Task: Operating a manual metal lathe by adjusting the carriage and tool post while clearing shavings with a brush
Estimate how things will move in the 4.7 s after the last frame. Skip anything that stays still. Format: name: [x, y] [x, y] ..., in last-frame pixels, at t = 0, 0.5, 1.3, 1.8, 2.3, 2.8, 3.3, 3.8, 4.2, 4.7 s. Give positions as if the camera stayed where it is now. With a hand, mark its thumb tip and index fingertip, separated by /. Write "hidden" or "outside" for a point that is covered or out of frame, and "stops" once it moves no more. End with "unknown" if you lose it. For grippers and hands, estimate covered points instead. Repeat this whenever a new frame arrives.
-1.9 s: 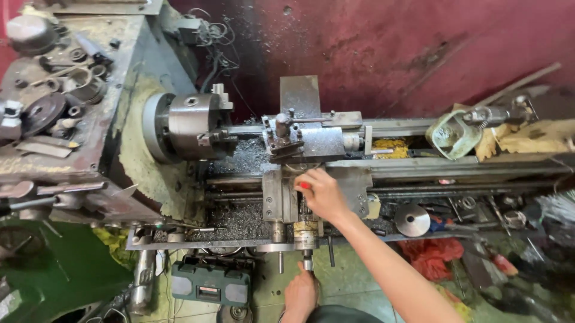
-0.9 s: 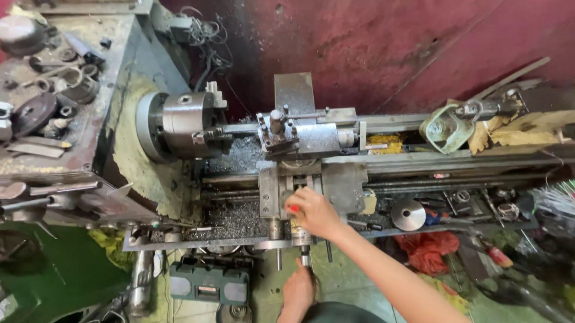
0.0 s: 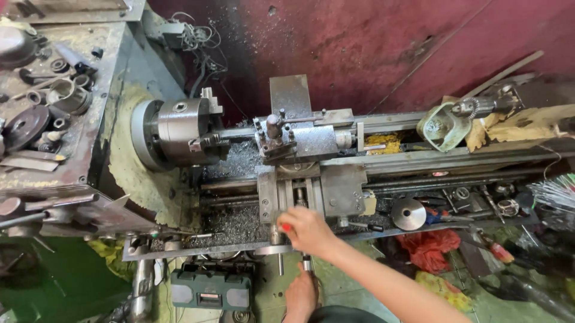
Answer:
small brush with red-tipped handle: [285, 227] [284, 199] [281, 222] [285, 172] [280, 187] [270, 188] [287, 190] [278, 189] [273, 187] [273, 218]
right hand: [285, 224]/[281, 228] [279, 199]/[278, 200] [282, 221]/[278, 225] [276, 179]/[285, 181] [271, 190]/[281, 194] [265, 189]/[271, 187] [279, 192]/[286, 195] [270, 190]/[270, 185] [274, 188]/[264, 178] [273, 221]/[269, 218]

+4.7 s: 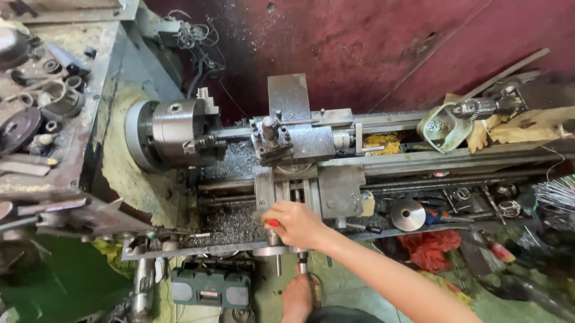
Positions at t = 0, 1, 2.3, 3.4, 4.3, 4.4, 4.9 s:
small brush with red-tipped handle: [268, 221] [267, 186] [279, 232] [270, 204] [281, 218] [278, 221] [281, 211]
left hand: [308, 280]/[302, 273] [311, 279]/[299, 267] [311, 280]/[297, 264] [312, 277]/[306, 276] [321, 274]/[302, 270] [314, 270]/[302, 268] [314, 277]/[304, 268]
right hand: [268, 224]/[264, 221] [268, 189]/[259, 183] [282, 229]/[269, 232] [271, 210]/[264, 202] [275, 216]/[274, 214] [275, 220]/[271, 216] [276, 214]/[275, 209]

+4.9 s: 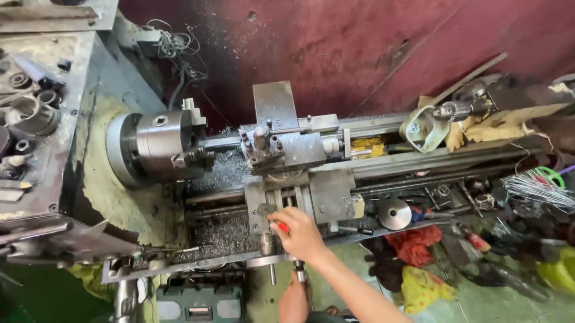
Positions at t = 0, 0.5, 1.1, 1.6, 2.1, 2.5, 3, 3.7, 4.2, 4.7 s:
small brush with red-tipped handle: [276, 221] [273, 211] [281, 207] [280, 206] [292, 215] [287, 209] [306, 194] [313, 215] [307, 212] [302, 203]
right hand: [271, 224]/[269, 218] [271, 217]/[268, 210] [274, 209]/[272, 205] [271, 210]/[270, 206] [279, 219]/[282, 222] [281, 212]/[282, 211] [302, 193]/[301, 194] [310, 212]/[309, 216] [305, 210]/[305, 211] [299, 201]/[298, 203]

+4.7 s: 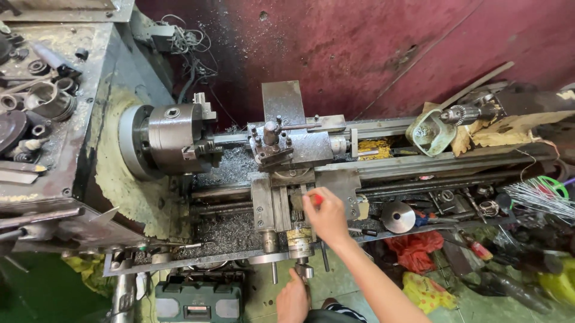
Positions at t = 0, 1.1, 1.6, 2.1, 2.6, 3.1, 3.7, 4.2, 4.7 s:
small brush with red-tipped handle: [308, 200] [310, 188] [310, 206] [303, 194] [314, 192] [305, 187] [301, 190] [304, 186] [305, 193]
right hand: [305, 198]/[304, 200] [307, 184]/[306, 186] [308, 200]/[309, 210] [300, 193]/[299, 194] [309, 189]/[309, 190] [301, 185]/[301, 189] [296, 187]/[296, 189] [299, 187]/[300, 189] [297, 194]/[297, 193]

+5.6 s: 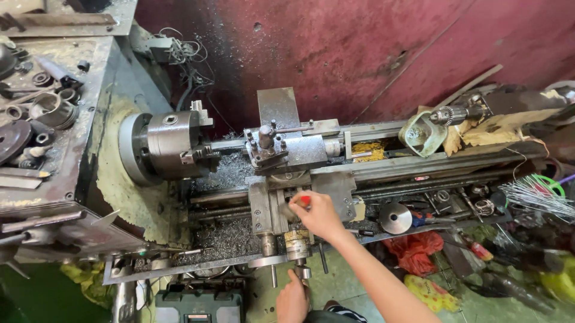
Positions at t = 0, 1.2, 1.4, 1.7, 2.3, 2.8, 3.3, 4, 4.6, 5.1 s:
small brush with red-tipped handle: [298, 205] [301, 208] [306, 215] [303, 207] [308, 218] [314, 217] [312, 201] [316, 213] [310, 201] [311, 206]
right hand: [290, 205]/[290, 208] [297, 211]/[297, 212] [301, 215]/[300, 216] [299, 207]/[298, 209] [304, 216]/[302, 217] [313, 213]/[311, 214] [311, 196]/[310, 198] [316, 207]/[315, 208] [309, 197]/[307, 198] [309, 202]/[308, 202]

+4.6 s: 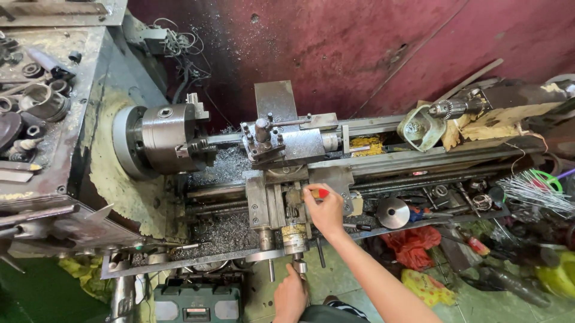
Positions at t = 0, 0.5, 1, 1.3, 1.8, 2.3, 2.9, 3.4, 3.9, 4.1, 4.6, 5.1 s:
small brush with red-tipped handle: [308, 195] [309, 200] [308, 198] [310, 207] [309, 203] [307, 213] [307, 207] [307, 198] [302, 198] [308, 207] [307, 206] [305, 195]
right hand: [307, 191]/[305, 192] [307, 195]/[306, 196] [306, 194]/[305, 195] [306, 205]/[305, 203] [306, 202]/[304, 199] [303, 212]/[302, 209] [305, 202]/[307, 212] [305, 193]/[305, 201] [298, 196]/[298, 194] [305, 202]/[306, 207] [303, 204]/[303, 205] [301, 193]/[302, 193]

